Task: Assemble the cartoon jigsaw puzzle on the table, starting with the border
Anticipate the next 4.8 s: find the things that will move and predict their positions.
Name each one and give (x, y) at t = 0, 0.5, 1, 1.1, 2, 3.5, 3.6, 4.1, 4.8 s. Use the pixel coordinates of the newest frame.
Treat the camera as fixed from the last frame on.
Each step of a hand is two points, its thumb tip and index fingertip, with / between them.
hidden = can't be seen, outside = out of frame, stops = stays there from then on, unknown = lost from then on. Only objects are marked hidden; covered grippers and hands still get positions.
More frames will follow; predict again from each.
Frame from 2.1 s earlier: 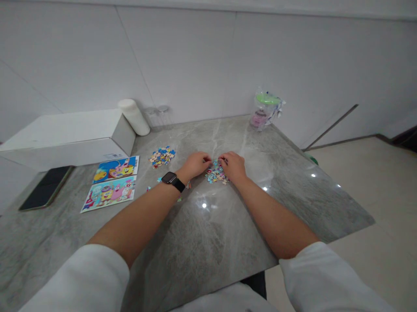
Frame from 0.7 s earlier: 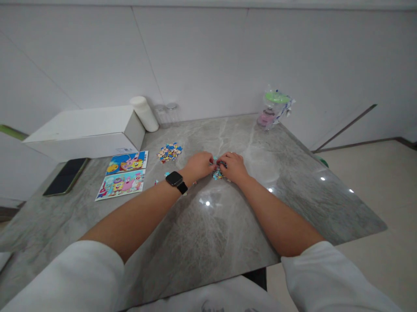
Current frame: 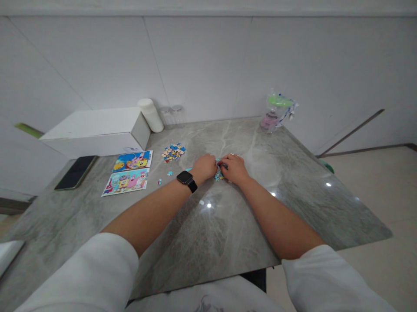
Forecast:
pink and blue puzzle piece: hidden hidden (220, 163) (218, 162) (157, 161) (155, 175) (155, 177) (157, 182) (159, 181)
left hand: (216, 166)/(214, 166) (216, 168)/(217, 167) (214, 168)/(215, 168) (212, 165)/(213, 165) (155, 165)/(158, 156) (151, 179)/(152, 181) (151, 181)/(152, 183) (154, 188)/(154, 188) (159, 190)/(153, 191)
right hand: (222, 167)/(218, 165) (225, 164)/(221, 163) (226, 163)/(222, 163) (225, 164)/(222, 163) (153, 169)/(154, 162) (150, 178)/(159, 180) (153, 179)/(160, 181) (165, 170)/(169, 172) (169, 165)/(174, 167)

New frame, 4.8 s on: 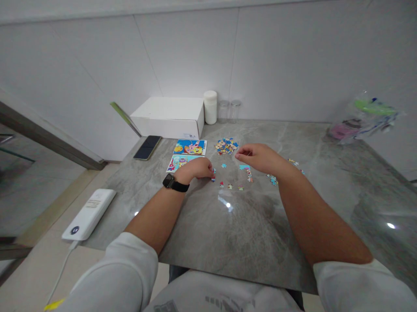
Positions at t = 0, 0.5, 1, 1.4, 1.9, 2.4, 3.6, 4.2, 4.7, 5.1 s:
white multicolored edge puzzle piece: hidden hidden hidden hidden hidden (267, 171) (233, 152) (236, 154) (242, 167) (240, 177)
left hand: (214, 179)/(209, 178) (207, 142)/(195, 155) (202, 134)/(206, 144) (200, 134)/(201, 131) (190, 136)/(189, 130) (194, 136)/(193, 132) (233, 150)/(226, 157) (236, 149)/(228, 157) (244, 165)/(236, 170) (218, 172)/(221, 168)
right hand: (235, 158)/(237, 160) (259, 142)/(261, 146) (291, 137)/(291, 142) (287, 151)/(287, 152) (267, 180)/(265, 173) (269, 175)/(267, 173) (235, 158)/(232, 150) (239, 158)/(230, 152) (246, 172)/(239, 168) (241, 181)/(240, 177)

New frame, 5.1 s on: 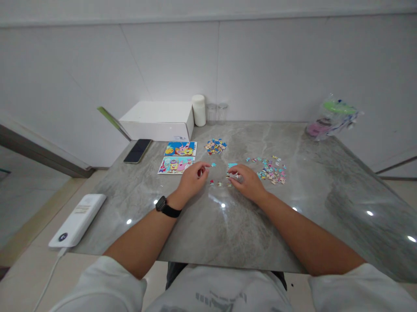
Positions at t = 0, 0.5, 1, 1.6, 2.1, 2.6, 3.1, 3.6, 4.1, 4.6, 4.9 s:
white multicolored edge puzzle piece: (228, 174) (228, 176) (227, 176) (226, 176) (227, 177) (223, 180) (220, 182) stops
left hand: (207, 170)/(210, 167) (204, 175)/(210, 171) (210, 183)/(211, 178) (211, 184)/(213, 182) (209, 185)/(210, 183) (214, 185)/(216, 178) (217, 186)/(217, 182) stops
right hand: (229, 178)/(228, 174) (230, 179)/(227, 176) (229, 179)/(227, 176) (229, 180)/(226, 177) (229, 180)/(226, 177) (226, 183)/(223, 178) (221, 186)/(219, 182) (222, 187)/(220, 188) stops

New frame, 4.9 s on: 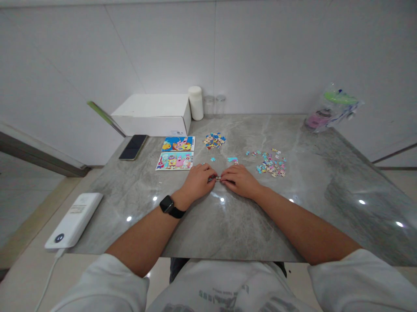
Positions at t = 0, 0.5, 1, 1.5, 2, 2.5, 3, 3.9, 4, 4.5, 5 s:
left hand: (215, 179)/(217, 177) (215, 181)/(217, 178) (214, 180)/(217, 177) (214, 180)/(215, 178) (215, 180)/(218, 176) (211, 178)/(216, 174) (207, 176)/(209, 174) (209, 172)/(211, 172) stops
right hand: (222, 182)/(220, 183) (223, 182)/(220, 183) (223, 183)/(220, 184) (224, 183)/(220, 184) (224, 183)/(220, 184) (224, 183)/(220, 183) (225, 182)/(221, 182) (281, 154)/(277, 153) (281, 162)/(278, 162) (273, 177)/(273, 173) (271, 172)/(270, 174)

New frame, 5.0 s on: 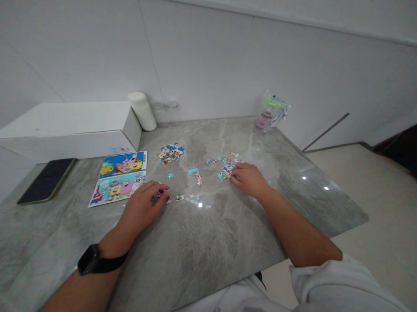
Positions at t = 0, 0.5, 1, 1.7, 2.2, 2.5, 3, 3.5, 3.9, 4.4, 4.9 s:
yellow patterned puzzle piece: (231, 176) (224, 171) (179, 172) (172, 186) (172, 186) (172, 186) (171, 190) (178, 196) (182, 197) (189, 196) (190, 197)
left hand: (166, 194)/(168, 192) (166, 193)/(171, 191) (174, 196)/(175, 194) (167, 187)/(168, 190) (168, 187)/(170, 193) (170, 189)/(170, 194) (171, 190)/(170, 196) (173, 197)/(176, 195) (176, 202)/(182, 199) (183, 211)/(189, 201) (186, 213)/(191, 200)
right hand: (232, 178)/(231, 180) (225, 171)/(223, 174) (177, 172)/(179, 177) (174, 187)/(174, 189) (174, 190)/(172, 186) (174, 192)/(170, 186) (175, 195)/(166, 192) (190, 191)/(186, 188) (190, 195)/(185, 193) (200, 191)/(194, 190) (197, 193)/(192, 193)

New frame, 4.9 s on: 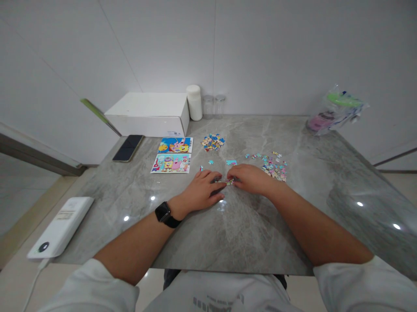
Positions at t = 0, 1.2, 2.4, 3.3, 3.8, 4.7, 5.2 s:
pastel pink puzzle piece: hidden hidden hidden (275, 164) (276, 164) (223, 178) (223, 178)
left hand: (224, 197)/(228, 187) (223, 196)/(227, 187) (217, 183)/(217, 181) (216, 177)/(217, 174) (216, 177)/(217, 168) (222, 179)/(219, 184) (220, 180)/(218, 186)
right hand: (234, 183)/(229, 181) (233, 183)/(231, 184) (251, 160)/(251, 161) (282, 173)/(274, 169) (281, 174)/(276, 171) (225, 178)/(226, 177) (224, 174)/(224, 174)

